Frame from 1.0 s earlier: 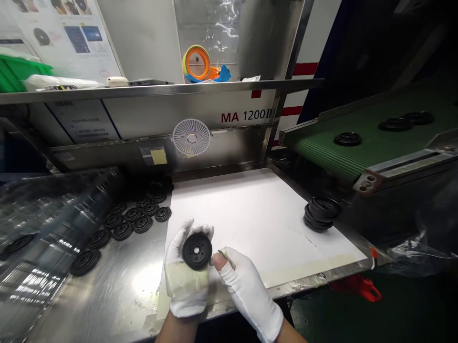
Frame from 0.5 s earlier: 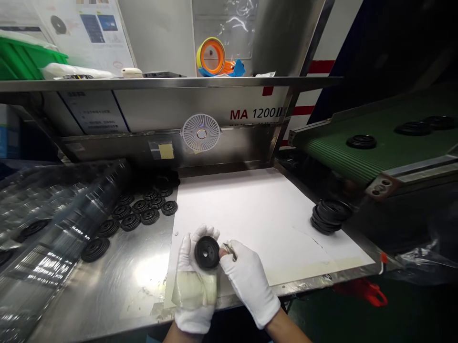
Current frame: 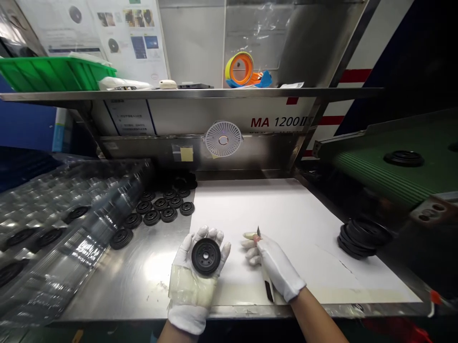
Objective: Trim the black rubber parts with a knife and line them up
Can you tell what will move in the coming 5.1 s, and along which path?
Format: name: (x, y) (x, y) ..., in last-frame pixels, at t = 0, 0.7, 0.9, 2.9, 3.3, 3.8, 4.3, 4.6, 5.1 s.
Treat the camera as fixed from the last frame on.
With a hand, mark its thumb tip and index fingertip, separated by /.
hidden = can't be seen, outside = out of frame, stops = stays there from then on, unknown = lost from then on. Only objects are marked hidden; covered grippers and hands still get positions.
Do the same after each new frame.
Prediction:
white utility knife: (266, 273) (234, 260) (240, 245) (257, 245) (230, 255) (223, 268) (222, 269) (227, 266) (226, 267)
black rubber disc: (206, 256) (189, 253) (192, 254) (142, 234) stops
black rubber disc: (404, 158) (404, 158) (404, 158) (220, 260) (208, 252) stops
left hand: (194, 239)/(201, 229) (177, 236)/(184, 225) (181, 236)/(187, 225) (217, 234)/(223, 226) (210, 233)/(208, 227) (207, 231)/(206, 225) (210, 231)/(208, 226) (212, 236)/(215, 226) (212, 236)/(215, 226)
right hand: (253, 232)/(246, 234) (231, 256)/(217, 261) (244, 246)/(232, 237) (261, 250)/(249, 239) (235, 260)/(233, 269) (224, 268)/(224, 277) (225, 268)/(224, 275) (228, 265)/(226, 271) (229, 267)/(227, 274)

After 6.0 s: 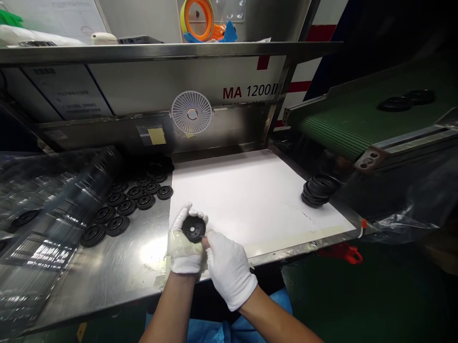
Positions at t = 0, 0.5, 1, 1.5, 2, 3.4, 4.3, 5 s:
white utility knife: (206, 239) (207, 241) (207, 241) (207, 244) (208, 245) (252, 238) (247, 244) (286, 265)
black rubber disc: (193, 229) (195, 229) (196, 228) (195, 230) (195, 232) (193, 229) (200, 239) (204, 241)
left hand: (190, 210)/(189, 205) (191, 211)/(190, 205) (191, 211)/(190, 205) (191, 212)/(192, 206) (191, 214)/(190, 207) (188, 212)/(188, 205) (194, 218)/(195, 211) (196, 218)/(198, 212)
right hand: (208, 241)/(207, 247) (210, 241)/(208, 247) (210, 242)/(210, 248) (209, 244)/(209, 250) (210, 246)/(210, 252) (256, 246)/(248, 224) (247, 253)/(236, 239) (263, 250)/(254, 249)

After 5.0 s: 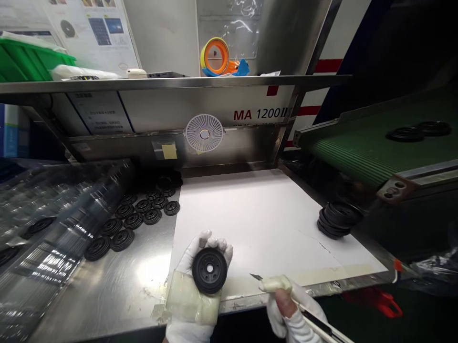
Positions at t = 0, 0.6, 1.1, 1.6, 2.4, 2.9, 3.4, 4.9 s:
white utility knife: (304, 312) (272, 287) (272, 292) (269, 295) (260, 284) (267, 289) (432, 242) (226, 272)
black rubber disc: (210, 270) (205, 274) (203, 280) (204, 281) (203, 280) (201, 275) hidden (141, 242)
black rubber disc: (343, 212) (343, 212) (343, 212) (343, 212) (343, 212) (343, 212) (343, 212) (205, 255)
left hand: (202, 241)/(204, 235) (195, 248)/(198, 239) (196, 255)/(204, 241) (201, 254)/(204, 247) (201, 255)/(202, 249) (199, 251)/(203, 244) (161, 254)/(164, 239) (203, 252)/(201, 238)
right hand: (275, 289)/(265, 285) (234, 271)/(230, 262) (228, 275)/(228, 268) (223, 278)/(224, 282) (221, 276)/(224, 281) (230, 276)/(227, 280) (422, 217)/(418, 189) (227, 275)/(228, 280)

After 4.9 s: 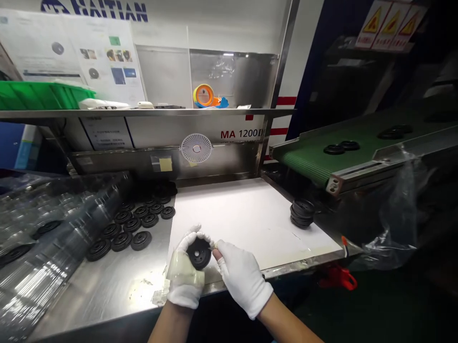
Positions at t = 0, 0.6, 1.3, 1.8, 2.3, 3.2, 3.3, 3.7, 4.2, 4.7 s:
white utility knife: (216, 250) (214, 253) (214, 259) (211, 266) (213, 265) (214, 267) (215, 266) (213, 269) (210, 274) (210, 272)
black rubber disc: (199, 252) (197, 253) (196, 255) (195, 259) stops
right hand: (216, 250)/(218, 257) (214, 253)/(215, 261) (215, 260)/(214, 266) (213, 265)/(213, 272) (215, 265)/(215, 272) (216, 268)/(216, 277) (218, 268)/(218, 277) (215, 268)/(214, 276) (213, 272)/(213, 284) (212, 273)/(212, 282)

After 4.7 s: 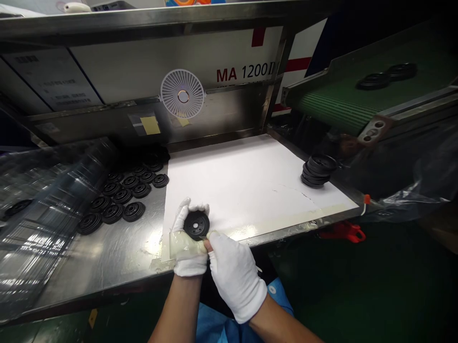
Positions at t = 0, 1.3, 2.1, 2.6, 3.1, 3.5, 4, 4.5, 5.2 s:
white utility knife: (208, 242) (213, 240) (301, 248) (317, 248) (334, 248) (276, 239) (266, 243) (263, 241) (261, 239)
black rubber disc: (196, 225) (196, 225) (265, 213) (237, 220) (226, 221) (206, 233) (202, 245) (204, 248) (206, 250)
left hand: (187, 209)/(186, 201) (188, 208)/(191, 201) (266, 202)/(256, 185) (229, 199)/(233, 191) (216, 213)/(221, 198) (202, 218)/(209, 210) (200, 224)/(204, 219) (203, 226)/(208, 222) (204, 228)/(210, 224)
right hand: (211, 243)/(211, 251) (216, 240)/(214, 253) (306, 231)/(284, 221) unknown

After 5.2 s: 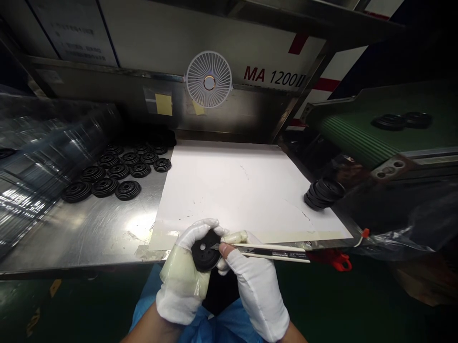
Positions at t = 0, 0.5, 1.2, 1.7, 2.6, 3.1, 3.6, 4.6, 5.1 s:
white utility knife: (266, 252) (264, 251) (265, 250) (263, 247) (269, 246) (268, 256) (269, 248) outside (422, 96)
left hand: (207, 226)/(214, 224) (208, 227)/(215, 226) (209, 225)/(214, 223) (205, 224)/(212, 222) (217, 244)/(213, 234) (214, 243)/(211, 236) (221, 248)/(217, 240) unknown
right hand: (221, 240)/(226, 246) (222, 240)/(224, 247) (223, 238)/(225, 245) (222, 236)/(224, 245) (238, 237)/(243, 246) (232, 244)/(240, 255) (233, 246)/(241, 259) outside (411, 100)/(416, 102)

